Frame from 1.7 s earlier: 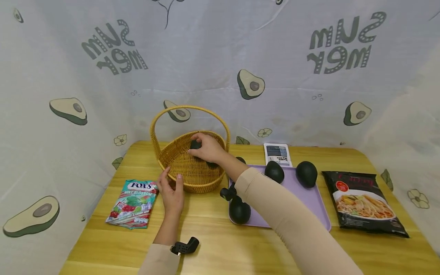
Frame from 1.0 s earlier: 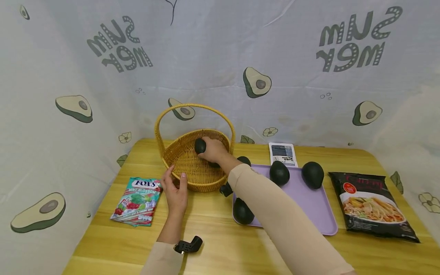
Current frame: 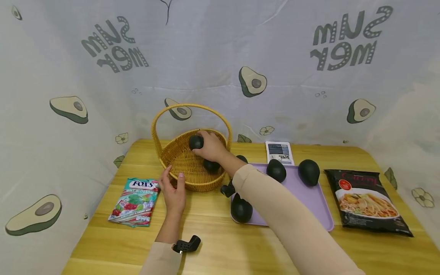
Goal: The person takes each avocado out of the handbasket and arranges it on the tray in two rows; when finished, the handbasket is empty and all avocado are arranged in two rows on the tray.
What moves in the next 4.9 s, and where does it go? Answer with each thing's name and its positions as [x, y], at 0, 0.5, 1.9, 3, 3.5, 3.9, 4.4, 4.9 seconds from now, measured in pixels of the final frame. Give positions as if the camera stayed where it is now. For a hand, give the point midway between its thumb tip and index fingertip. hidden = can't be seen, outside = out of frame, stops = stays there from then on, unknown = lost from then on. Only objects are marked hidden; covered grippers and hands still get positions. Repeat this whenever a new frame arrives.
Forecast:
dark green avocado: [197, 142] [200, 145] [261, 174] [284, 210] [280, 210] [267, 208] [268, 209] [285, 210]
right hand: [202, 141] [206, 145] [266, 172] [289, 207] [288, 206] [279, 207] [277, 207] [293, 208]

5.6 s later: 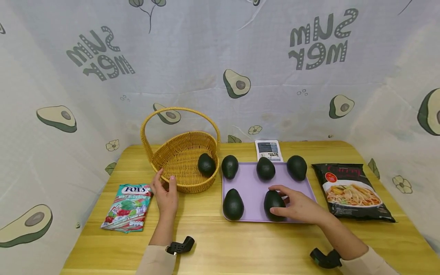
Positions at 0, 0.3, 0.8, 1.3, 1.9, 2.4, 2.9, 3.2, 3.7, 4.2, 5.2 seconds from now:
dark green avocado: [207, 165] [207, 165] [207, 165] [207, 165] [207, 165] [207, 165] [201, 166] [198, 168] [190, 165] [201, 166] [267, 167]
right hand: [278, 201] [279, 200] [275, 184] [232, 165] [201, 156] [197, 158] [199, 165] [198, 167] [191, 165] [201, 166] [269, 161]

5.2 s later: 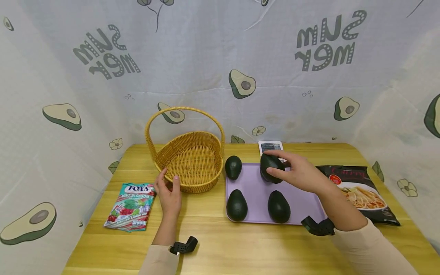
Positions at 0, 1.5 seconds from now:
dark green avocado: [272, 168] [318, 207]
right hand: [274, 162] [322, 201]

